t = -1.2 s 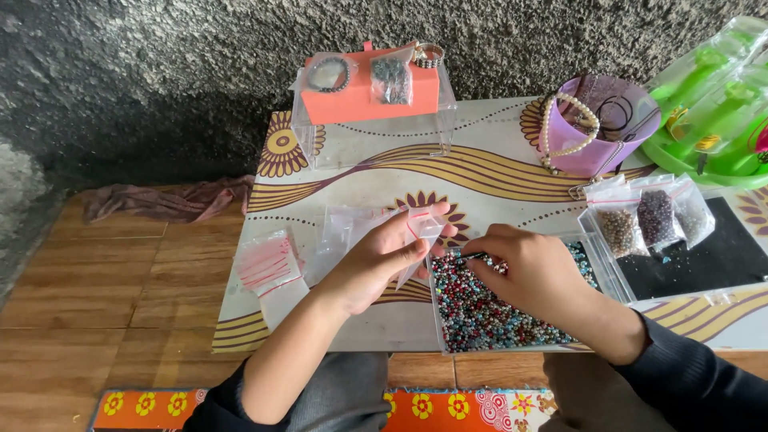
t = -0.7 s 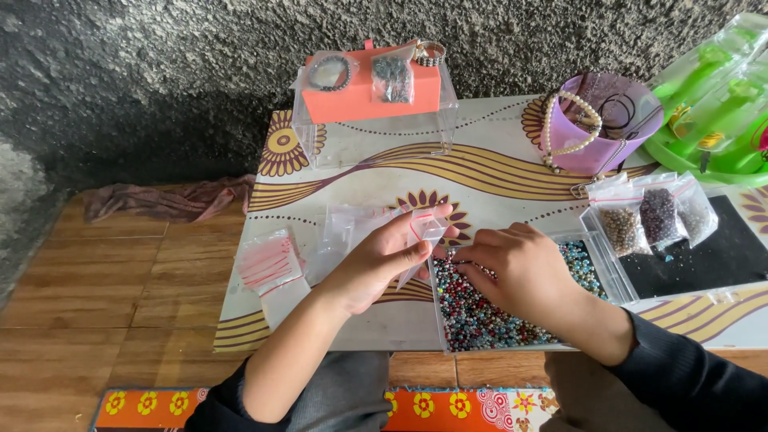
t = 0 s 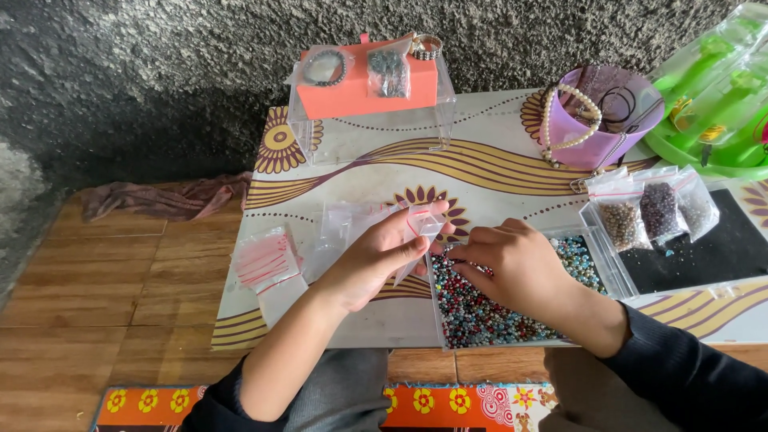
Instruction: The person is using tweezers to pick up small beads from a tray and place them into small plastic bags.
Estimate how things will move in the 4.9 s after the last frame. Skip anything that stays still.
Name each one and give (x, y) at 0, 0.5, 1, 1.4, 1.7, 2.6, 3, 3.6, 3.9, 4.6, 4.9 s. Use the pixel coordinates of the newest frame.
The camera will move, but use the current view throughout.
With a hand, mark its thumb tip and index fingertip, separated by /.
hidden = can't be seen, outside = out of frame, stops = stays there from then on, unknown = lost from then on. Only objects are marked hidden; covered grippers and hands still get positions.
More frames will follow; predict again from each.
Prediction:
small clear zip bag with red seal: (421, 229) (432, 237) (434, 239) (432, 240) (434, 239) (437, 237) (437, 240) (444, 243) (439, 237) (441, 242) (452, 246)
black tweezers: (461, 260) (502, 224) (488, 240) (481, 245) (475, 247) (502, 228) (486, 245) (502, 228) (497, 232) (487, 248) (506, 235)
left hand: (428, 236)/(445, 200) (435, 256)/(456, 215) (437, 251)/(457, 218) (437, 252)/(457, 218) (438, 251)/(457, 217) (439, 252)/(458, 229) (440, 251)/(460, 222) (446, 260)/(461, 227) (438, 250)/(456, 227) (442, 259)/(455, 227) (446, 260)/(455, 224)
right hand: (458, 263)/(455, 255) (511, 236)/(506, 221) (495, 243)/(494, 234) (483, 245)/(485, 241) (473, 247)/(476, 246) (502, 236)/(501, 227) (486, 251)/(485, 245) (506, 232)/(502, 222) (501, 239)/(497, 228) (490, 250)/(486, 246) (523, 252)/(522, 242)

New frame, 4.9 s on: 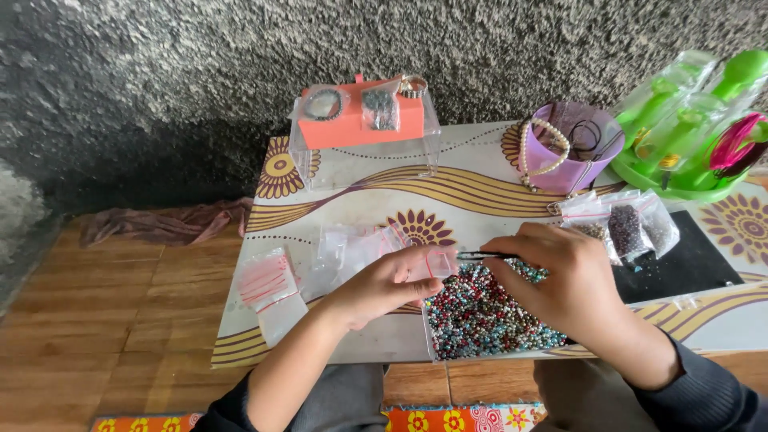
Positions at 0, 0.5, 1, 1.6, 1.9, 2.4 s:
small clear zip bag with red seal: (439, 265) (432, 264) (427, 297) (452, 277) (486, 264) (462, 260)
black tweezers: (487, 256) (524, 246) (533, 270) (523, 252) (580, 275) (601, 291)
left hand: (434, 278)/(441, 246) (438, 298)/(438, 257) (461, 324)/(445, 272) (469, 303)/(472, 252) (480, 284)/(509, 259) (453, 264)/(496, 258)
right hand: (504, 271)/(502, 262) (526, 277)/(524, 266) (531, 280)/(528, 270) (510, 268)/(511, 253) (571, 280)/(565, 270) (586, 300)/(586, 283)

